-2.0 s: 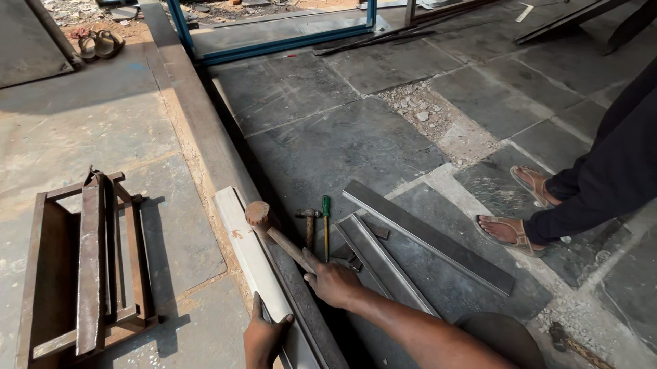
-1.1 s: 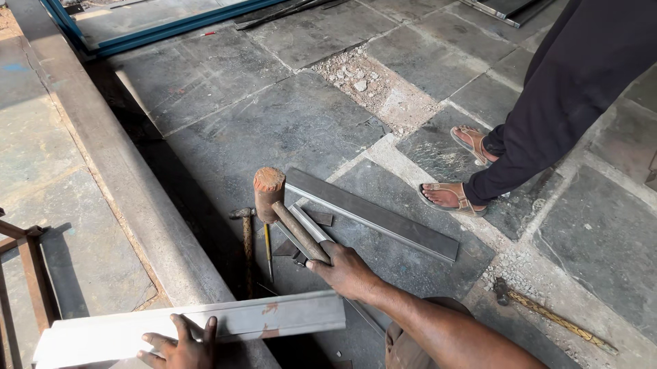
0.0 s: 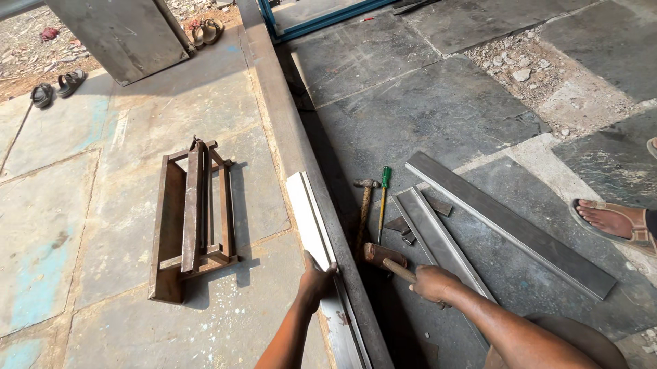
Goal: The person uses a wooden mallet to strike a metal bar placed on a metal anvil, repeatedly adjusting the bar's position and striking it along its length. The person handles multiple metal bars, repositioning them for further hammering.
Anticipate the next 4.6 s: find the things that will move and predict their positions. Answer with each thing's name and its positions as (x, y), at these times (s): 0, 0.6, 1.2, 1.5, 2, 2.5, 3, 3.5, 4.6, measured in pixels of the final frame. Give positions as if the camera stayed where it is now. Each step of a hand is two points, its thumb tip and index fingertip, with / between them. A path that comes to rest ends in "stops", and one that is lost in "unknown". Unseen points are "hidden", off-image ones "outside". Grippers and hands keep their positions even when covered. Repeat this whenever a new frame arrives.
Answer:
wooden mallet: (396, 268) (393, 244) (334, 184) (305, 148) (303, 160) (313, 174) (324, 203) (335, 210) (351, 262)
sheet-metal channel bar with rust marks: (328, 272) (334, 278) (334, 275) (330, 270) (327, 264) (326, 273) (326, 270) (329, 262) (325, 247)
left hand: (336, 266)/(304, 253) (338, 304)/(320, 295) (342, 289)/(307, 256) (339, 289)/(305, 256) (337, 289)/(303, 256) (336, 290)/(303, 258) (333, 284)/(302, 252) (334, 279)/(303, 247) (332, 265)/(303, 235)
right hand: (412, 288)/(423, 288) (408, 283)/(416, 267) (356, 240)/(362, 211) (323, 200)/(331, 176) (320, 198)/(326, 176) (331, 225)/(338, 201) (346, 250)/(352, 224) (359, 270)/(366, 241) (389, 316)/(394, 282)

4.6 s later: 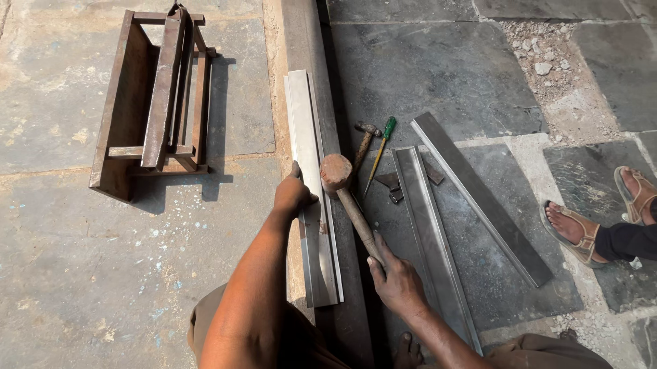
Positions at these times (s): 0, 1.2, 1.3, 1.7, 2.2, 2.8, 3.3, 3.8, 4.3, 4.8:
wooden mallet: (347, 202) (383, 232) (380, 247) (369, 258) (401, 257) (388, 284) (394, 259) (418, 256) (394, 269) (391, 257)
sheet-metal channel bar with rust marks: (311, 179) (314, 160) (314, 158) (313, 150) stops
left hand: (314, 198)/(291, 160) (316, 180)/(294, 147) (315, 178)/(295, 145) (314, 169)/(295, 138) (308, 159)/(297, 133) (309, 155)/(298, 132) (319, 170)/(297, 138) (324, 168)/(296, 136) (323, 167)/(296, 135) (328, 174)/(296, 147)
right hand: (372, 260)/(383, 231) (398, 304)/(408, 275) (397, 312)/(409, 281) (399, 323)/(408, 289) (416, 332)/(422, 302) (412, 344)/(418, 311) (415, 331)/(417, 312) (415, 319)/(419, 302) (406, 330)/(416, 313) (395, 324)/(408, 318)

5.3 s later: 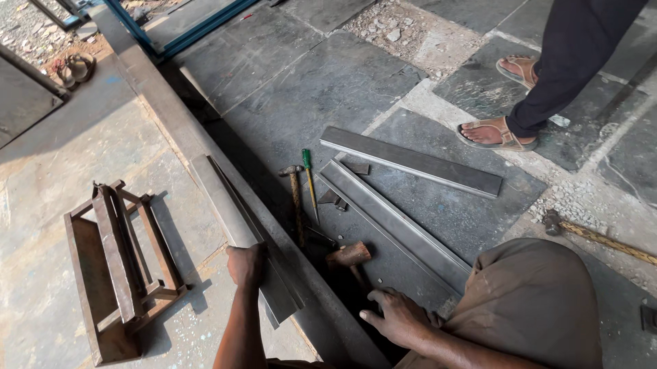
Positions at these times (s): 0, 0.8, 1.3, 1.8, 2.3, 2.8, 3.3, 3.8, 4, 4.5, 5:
wooden mallet: (356, 269) (359, 261) (361, 257) (361, 257) (361, 257) (361, 257) (361, 257) (359, 256) (362, 255) (366, 264) (368, 248)
sheet-metal channel bar with rust marks: (244, 236) (495, 254) outside hidden hidden hidden hidden hidden hidden hidden hidden
plain silver sheet-metal channel bar: (398, 230) (398, 230) (398, 230) (398, 230) (398, 230) (360, 173) (311, 198) (278, 260) (278, 254) (276, 239) (279, 232)
left hand: (265, 246)/(248, 251) (397, 250)/(389, 246) (361, 240)/(342, 241) (354, 260)/(312, 247) (343, 260)/(305, 244) (342, 261)/(304, 244) (358, 251)/(336, 247) (317, 293)/(290, 304) (308, 304)/(282, 293) (292, 291)/(275, 276) (297, 288)/(285, 285)
right hand: (361, 316)/(372, 300) (464, 305)/(432, 277) outside (514, 266)/(536, 255) (408, 220)/(413, 198) (384, 196)/(384, 165) (386, 218)/(376, 162) (337, 279)/(349, 261) (361, 268)/(377, 261) (389, 295)/(387, 295) (375, 271)/(378, 272)

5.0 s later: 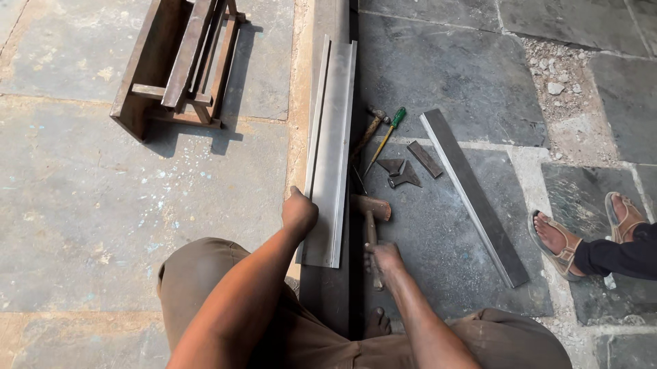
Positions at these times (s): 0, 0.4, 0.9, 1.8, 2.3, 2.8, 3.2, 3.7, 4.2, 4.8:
wooden mallet: (371, 225) (433, 148) (356, 248) (404, 207) (372, 215) (404, 246) (412, 185) (352, 199) (435, 138) (422, 88)
plain silver sheet-metal channel bar: (331, 152) (334, 146) (340, 146) (338, 148) (331, 154) (328, 179) stops
left hand: (304, 204)/(295, 193) (322, 242)/(308, 243) (325, 243)/(316, 242) (327, 233)/(313, 237) (321, 231)/(308, 232) (319, 236)/(307, 243) (317, 230)/(308, 236) (318, 205)/(308, 210) (320, 189)/(307, 195) (322, 175)/(309, 184)
right hand: (365, 246)/(366, 250) (418, 248)/(430, 217) (403, 302)/(409, 273) (430, 304)/(449, 275) (403, 285)/(416, 257) (414, 304)/(432, 279) (433, 279)/(455, 254) (395, 252)/(403, 222) (432, 216)/(452, 180) (439, 186)/(456, 147)

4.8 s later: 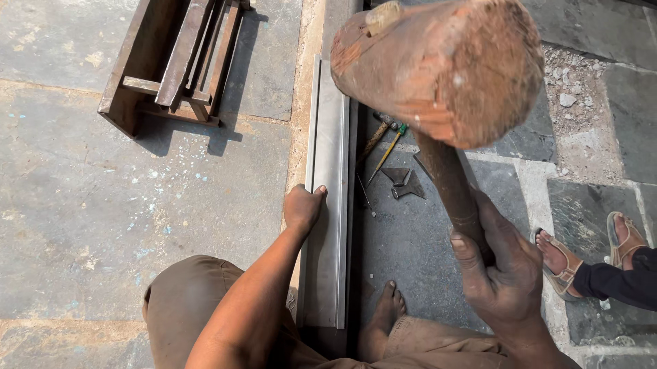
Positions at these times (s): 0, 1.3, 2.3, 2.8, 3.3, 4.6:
wooden mallet: (439, 118) (409, 14) outside outside (354, 56) (434, 65)
plain silver sheet-metal channel bar: (328, 190) (327, 183) (331, 166) (328, 162) (330, 156) (326, 185)
left hand: (322, 189)/(307, 196) (321, 162)/(310, 170) (322, 150)/(312, 161) (322, 147)/(314, 161) (322, 146)/(312, 160) (317, 220)/(306, 231)
right hand: (454, 238)/(475, 196) (435, 135)/(456, 105) (388, 67)/(406, 37) (411, 69)/(423, 52) (375, 96)/(387, 77) (453, 207)/(468, 172)

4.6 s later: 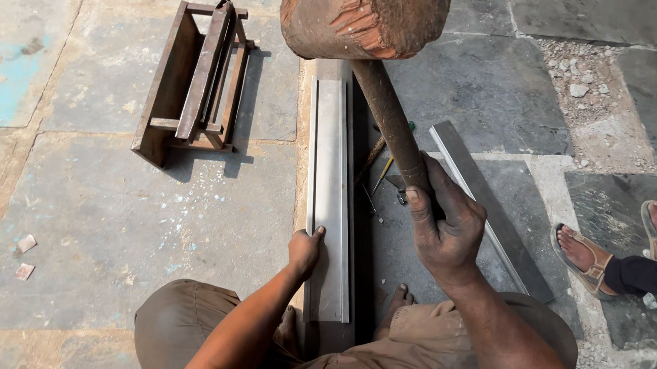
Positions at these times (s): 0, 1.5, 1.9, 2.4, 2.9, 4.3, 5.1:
wooden mallet: (376, 77) (346, 235) (360, 213) (480, 232) (388, 262) (423, 252) (415, 228)
plain silver sheet-metal channel bar: (328, 195) (329, 191) (324, 195) (331, 167) (330, 156) (314, 159) (327, 180)
left hand: (322, 228)/(314, 239) (321, 246)/(311, 252) (320, 240)/(301, 241) (338, 213)/(309, 182) (344, 209)/(303, 178) (352, 204)/(315, 172) (324, 245)/(301, 207)
right hand: (411, 195)/(422, 163) (393, 269)/(407, 264) (396, 255)/(404, 254) (453, 263)/(455, 269) (396, 324)/(399, 326) (426, 296)/(435, 295) (424, 268)/(431, 281)

